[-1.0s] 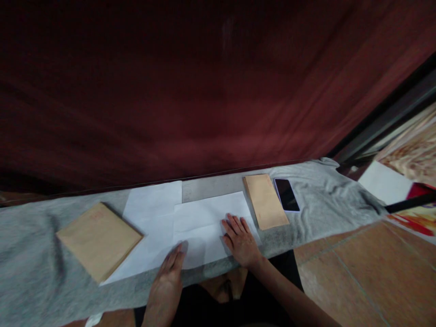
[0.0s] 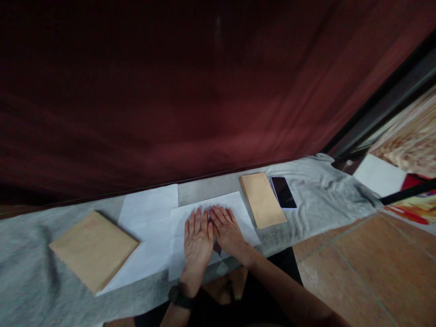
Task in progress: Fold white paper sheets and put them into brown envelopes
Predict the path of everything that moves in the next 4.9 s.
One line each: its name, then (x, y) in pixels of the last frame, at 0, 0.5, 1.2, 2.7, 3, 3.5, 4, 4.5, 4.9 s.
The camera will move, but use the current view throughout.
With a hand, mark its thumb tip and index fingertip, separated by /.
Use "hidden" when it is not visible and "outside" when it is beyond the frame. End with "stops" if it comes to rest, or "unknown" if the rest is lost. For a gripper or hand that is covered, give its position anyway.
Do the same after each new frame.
white paper sheet: (211, 231) (211, 229) (211, 231) (205, 226) (203, 250) (204, 232) (203, 235) (191, 229) (208, 226)
left hand: (208, 227)/(206, 212) (200, 233)/(188, 218) (213, 260)/(207, 237) (135, 255)/(129, 249) (147, 226)/(144, 222) (177, 243)/(160, 228) (178, 246)/(164, 231) (162, 258)/(137, 253) (208, 272)/(197, 255)
right hand: (213, 227)/(209, 214) (221, 225)/(219, 210) (227, 256)/(221, 237) (258, 209)/(258, 213) (245, 188)/(247, 195) (229, 200)/(229, 187) (215, 231)/(212, 216) (230, 229)/(230, 209) (235, 228)/(230, 213)

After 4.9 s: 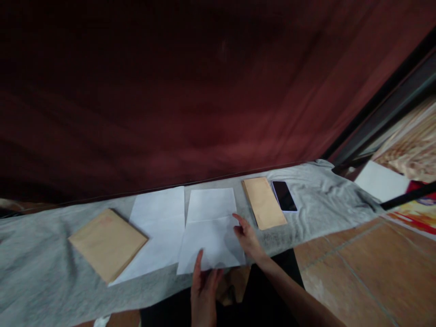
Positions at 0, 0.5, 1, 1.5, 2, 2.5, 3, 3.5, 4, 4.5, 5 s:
white paper sheet: (212, 225) (216, 221) (214, 221) (215, 219) (216, 221) (216, 224) (215, 220) (216, 221) (216, 235) (220, 242) (221, 237)
left hand: (212, 267)/(201, 253) (216, 259)/(219, 247) (220, 226)/(212, 212) (223, 260)/(223, 238) (217, 226)/(215, 211) (211, 211)/(208, 200) (213, 271)/(219, 249) (198, 271)/(216, 256) (186, 273)/(199, 256) (186, 259)/(208, 245) (190, 254)/(208, 240)
right hand: (238, 228)/(233, 214) (241, 221)/(237, 209) (225, 235)/(226, 219) (236, 246)/(238, 226) (225, 219)/(221, 208) (218, 193)/(219, 185) (232, 240)/(227, 225) (243, 258)/(232, 242) (250, 250)/(242, 248) (247, 250)/(237, 244) (250, 251)/(238, 243)

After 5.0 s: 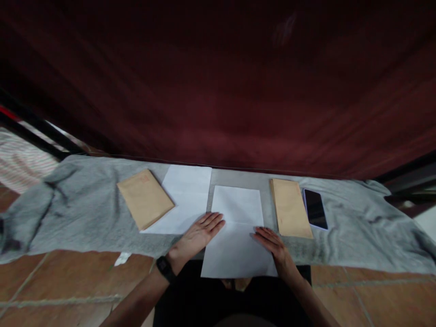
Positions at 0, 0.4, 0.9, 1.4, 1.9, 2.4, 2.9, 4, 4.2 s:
white paper sheet: (238, 225) (238, 227) (235, 225) (236, 216) (234, 215) stops
left hand: (207, 230)/(225, 224) (207, 235)/(224, 227) (206, 239)/(217, 233) (214, 230)/(215, 231) (214, 228)/(212, 235) (214, 215)/(212, 222) (212, 216)/(208, 217) stops
right hand: (265, 249)/(253, 237) (266, 249)/(254, 238) (261, 245)/(255, 236) (260, 234)/(255, 230) (262, 233)/(257, 230) (261, 222)/(262, 213) (259, 220)/(260, 210) (234, 217)/(237, 203) (235, 218)/(238, 205)

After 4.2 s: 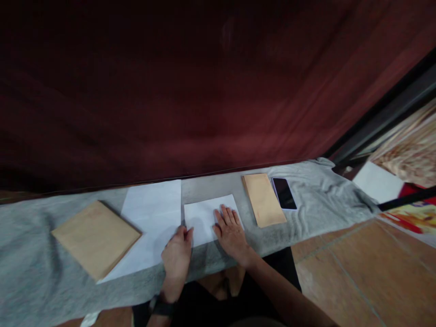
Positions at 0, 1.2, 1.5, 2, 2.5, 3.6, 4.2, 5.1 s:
left hand: (189, 232)/(185, 235) (206, 224)/(205, 209) (209, 222)/(204, 207) (212, 222)/(209, 208) (206, 231)/(197, 216) unknown
right hand: (214, 227)/(215, 212) (208, 215)/(208, 203) (221, 212)/(226, 198) (223, 212)/(229, 198) (223, 212)/(230, 198) (232, 224)/(235, 209) (233, 214)/(231, 215) (237, 225)/(239, 208)

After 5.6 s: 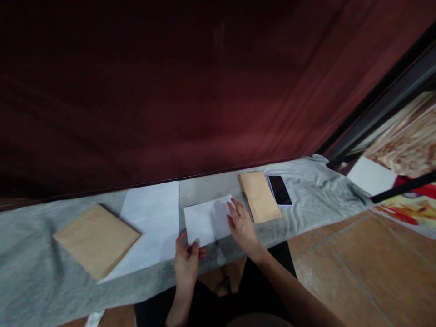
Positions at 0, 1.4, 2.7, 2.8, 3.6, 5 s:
left hand: (198, 237)/(188, 233) (212, 222)/(204, 209) (216, 222)/(212, 207) (218, 219)/(215, 205) (207, 237)/(196, 221) (191, 211)/(193, 212)
right hand: (230, 218)/(226, 204) (225, 220)/(227, 207) (223, 217)/(225, 203) (223, 217)/(224, 203) (223, 216)/(225, 202) (228, 233)/(227, 217)

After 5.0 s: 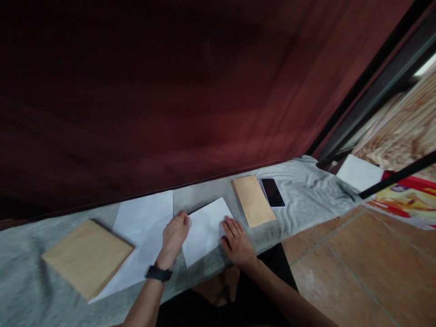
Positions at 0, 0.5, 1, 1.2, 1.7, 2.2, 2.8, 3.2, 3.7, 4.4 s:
left hand: (185, 219)/(188, 221) (196, 249)/(192, 251) (199, 238)/(198, 231) (225, 227)/(222, 213) (198, 226)/(191, 215) (211, 264)/(210, 245) (200, 269)/(212, 249) (196, 267)/(208, 250) (190, 258)/(194, 255) (189, 246)/(189, 247)
right hand: (224, 240)/(222, 223) (222, 243)/(216, 229) (220, 268)/(214, 245) (220, 268)/(216, 245) (220, 266)/(215, 244) (212, 235)/(207, 225) (214, 224)/(212, 212) (227, 264)/(220, 245) (231, 250)/(221, 246) (225, 231)/(227, 239)

